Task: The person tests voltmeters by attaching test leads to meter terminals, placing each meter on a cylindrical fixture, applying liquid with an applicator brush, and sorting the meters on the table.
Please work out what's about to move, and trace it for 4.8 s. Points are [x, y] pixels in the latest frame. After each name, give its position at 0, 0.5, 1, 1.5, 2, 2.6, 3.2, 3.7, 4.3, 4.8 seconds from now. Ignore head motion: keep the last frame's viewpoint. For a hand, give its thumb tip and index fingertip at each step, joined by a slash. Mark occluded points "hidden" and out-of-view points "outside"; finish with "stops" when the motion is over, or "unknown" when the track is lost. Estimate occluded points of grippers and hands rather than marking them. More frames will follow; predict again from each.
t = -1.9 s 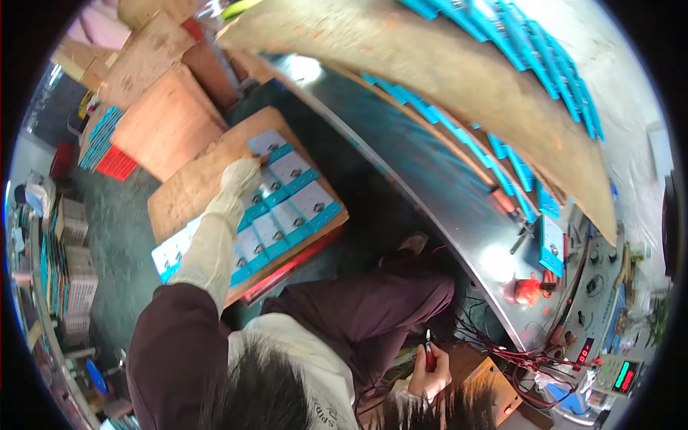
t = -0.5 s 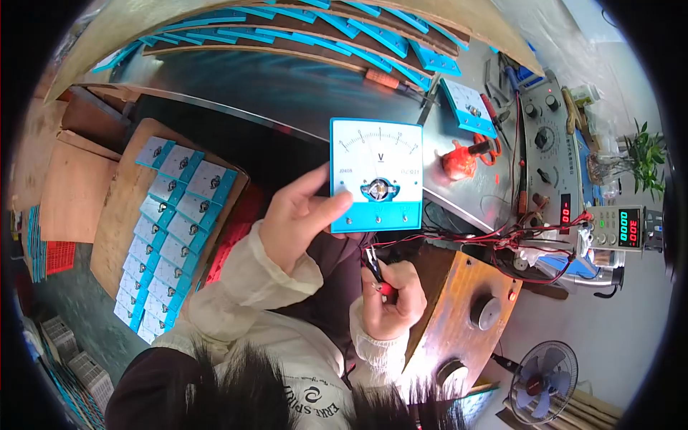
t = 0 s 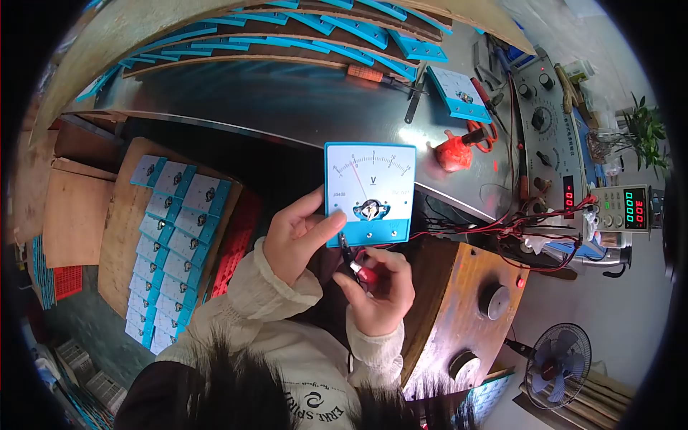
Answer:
blue and white voltmeter: [369, 195] [383, 205] [404, 215] [494, 355] [484, 376] [483, 374] [347, 210] [342, 213] [355, 212] [366, 217]
red alligator clip test lead: [365, 274] [385, 260] [403, 271] hidden hidden hidden [349, 263] [343, 266] [358, 268] [364, 271]
black alligator clip test lead: [348, 257] [359, 263] [377, 266] hidden hidden hidden [328, 267] [322, 269] [336, 266] [342, 270]
small black block: hidden hidden hidden [395, 273] [398, 288] [391, 289] hidden hidden hidden hidden
left hand: [342, 218]/[343, 183] [357, 227]/[353, 191] [380, 237]/[379, 205] [386, 289]/[406, 255] [390, 298]/[409, 272] [389, 305]/[403, 278] [326, 237]/[326, 202] [320, 237]/[319, 202] [334, 234]/[330, 201] unknown
right hand: [346, 268]/[371, 257] [378, 265]/[392, 262] [379, 274]/[456, 249] [471, 342]/[485, 362] [468, 362]/[476, 390] [469, 363]/[478, 384] [338, 266]/[388, 235] [349, 266]/[368, 243] [351, 276]/[365, 264] [357, 279]/[371, 267]

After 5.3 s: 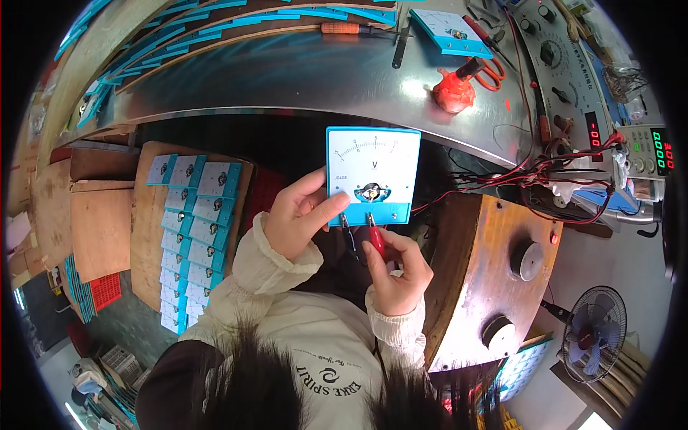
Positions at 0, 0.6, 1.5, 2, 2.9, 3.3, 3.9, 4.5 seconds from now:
blue and white voltmeter: [372, 176] [382, 181] [138, 211] [155, 193] stops
blue and white voltmeter: hidden hidden hidden hidden hidden [320, 144] [338, 157] [358, 163]
red alligator clip test lead: [376, 239] [384, 244] [402, 233] [403, 240] [404, 253] [376, 258] [372, 230] [373, 224]
black alligator clip test lead: [348, 236] [360, 244] hidden hidden [390, 240] [359, 233] [328, 219] [346, 225]
left hand: [345, 199]/[346, 167] [356, 204]/[359, 171] [159, 224]/[141, 217] [161, 216]/[154, 204] unknown
right hand: [368, 246]/[382, 234] [376, 247]/[392, 241] [381, 223]/[391, 218] [414, 226]/[421, 222] [386, 245]/[398, 239] [352, 241]/[365, 235] [356, 235]/[379, 224] [363, 230]/[396, 212]

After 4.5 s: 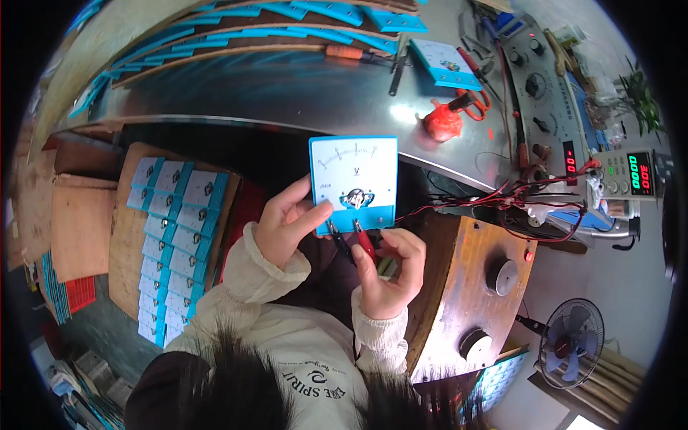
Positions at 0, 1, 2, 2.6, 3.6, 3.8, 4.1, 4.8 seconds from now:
blue and white voltmeter: [354, 185] [491, 353] [494, 352] [522, 279] [349, 196] [351, 194] [354, 194] [379, 206]
red alligator clip test lead: [364, 242] hidden hidden hidden [351, 252] [353, 250] [361, 250] [384, 258]
black alligator clip test lead: [340, 242] hidden hidden hidden [322, 249] [325, 247] [335, 248] [357, 258]
small black block: hidden [406, 250] [388, 242] [336, 221] hidden hidden hidden hidden
left hand: [331, 208]/[332, 173] [404, 256]/[414, 240] [385, 251]/[397, 231] [337, 233]/[347, 214] [321, 223]/[324, 187] [325, 220]/[326, 184] [336, 219]/[334, 186] [361, 228]/[359, 196]
right hand: [355, 247]/[387, 231] [478, 341]/[488, 367] [480, 338]/[491, 365] [505, 269]/[521, 287] [344, 256]/[352, 247] [347, 254]/[356, 246] [354, 253]/[365, 244] [374, 264]/[404, 251]

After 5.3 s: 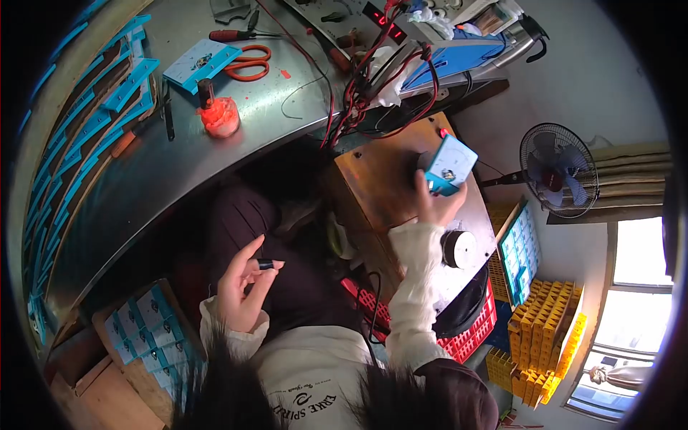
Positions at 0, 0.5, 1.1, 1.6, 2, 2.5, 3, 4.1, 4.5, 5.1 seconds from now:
blue and white voltmeter: [449, 166] [449, 165] [204, 243] [221, 242] [221, 242] [218, 241] [166, 262] [137, 369] stops
red alligator clip test lead: hidden hidden [248, 274] [257, 281] [260, 281] [258, 279] [233, 302] [277, 252] [287, 268] [266, 283]
black alligator clip test lead: hidden hidden [225, 296] [231, 299] [233, 300] [233, 300] [216, 298] [261, 250] [270, 266] [245, 275]
left hand: [269, 274]/[261, 238] [261, 274]/[257, 246] [201, 279]/[187, 253] [208, 276]/[202, 249] [209, 275]/[202, 249] [208, 278]/[197, 249] [177, 299]/[170, 294] unknown
right hand: [414, 175]/[459, 179] [425, 170]/[461, 172] [245, 286]/[246, 254] [256, 290]/[257, 278] [258, 290]/[259, 278] [254, 287]/[258, 274] [222, 305]/[220, 293] [264, 258]/[265, 247] [273, 271]/[274, 262] [244, 280]/[245, 273]

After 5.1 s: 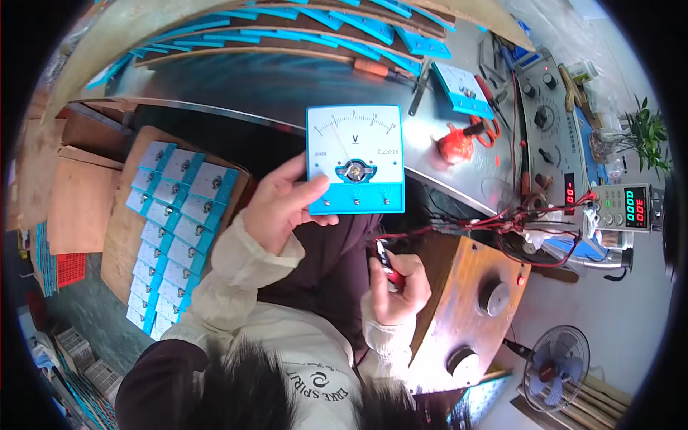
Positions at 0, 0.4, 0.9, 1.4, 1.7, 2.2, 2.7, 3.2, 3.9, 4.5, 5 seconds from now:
blue and white voltmeter: [355, 159] [374, 185] [375, 190] [384, 201] [395, 210] [477, 364] [473, 371] [474, 371] [489, 339] [379, 165] [383, 172]
red alligator clip test lead: [394, 278] [368, 259] [384, 245] [386, 253] [400, 261] hidden hidden hidden [470, 350] [373, 221] [374, 221]
black alligator clip test lead: [384, 259] [357, 238] [356, 244] [364, 251] [374, 258] hidden hidden hidden hidden [359, 220] [359, 219]
left hand: [321, 180]/[332, 159] [352, 206]/[353, 176] [355, 208]/[356, 184] [365, 218]/[367, 189] [378, 231]/[382, 203] [348, 147]/[356, 106] outside outside [391, 222]/[407, 207] [357, 188]/[353, 152] [362, 182]/[359, 150]
right hand: [376, 260]/[388, 258] [346, 248]/[364, 240] [378, 248]/[391, 248] [378, 253]/[391, 253] [384, 261]/[434, 244] [465, 351]/[479, 376] [464, 358]/[474, 386] [465, 359]/[475, 386] [471, 329]/[498, 355] [480, 169]/[496, 157] [469, 129]/[479, 131]

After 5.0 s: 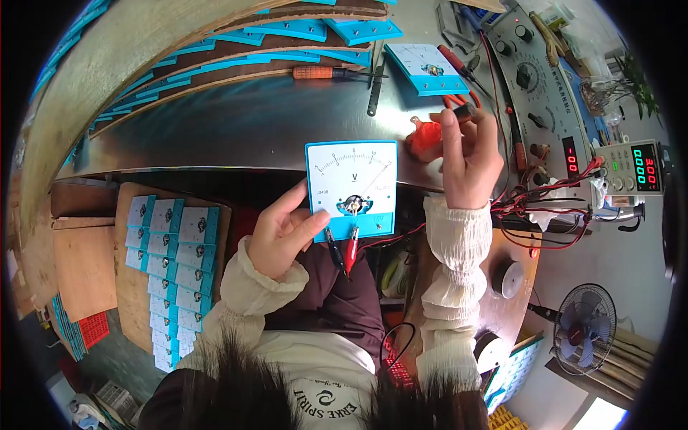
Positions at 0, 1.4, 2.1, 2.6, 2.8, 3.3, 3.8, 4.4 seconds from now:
blue and white voltmeter: [351, 190] [353, 197] [347, 196] [316, 191] [316, 190] [376, 233] [376, 234] [314, 214]
red alligator clip test lead: [351, 250] [351, 266] [346, 263] [325, 257] [327, 258] [387, 285] [384, 287] [358, 299]
black alligator clip test lead: [334, 252] [332, 265] [328, 263] [307, 260] [309, 259] [357, 290] [355, 291] [340, 285]
applicator brush with black cap: [460, 113] [436, 153] [460, 141] [446, 119] [443, 119] [443, 119] [443, 119] hidden
left hand: [327, 214]/[319, 173] [322, 225]/[316, 179] [317, 223]/[310, 179] [289, 222]/[278, 180] [294, 225]/[282, 182] [352, 259]/[342, 214] [352, 258]/[346, 218] [300, 254]/[283, 230]
right hand: [440, 119]/[453, 116] [428, 165]/[449, 133] [448, 153]/[476, 128] [435, 127]/[460, 105] [406, 209]/[435, 191] [381, 291]/[393, 279] [378, 291]/[392, 284] [347, 291]/[355, 279]

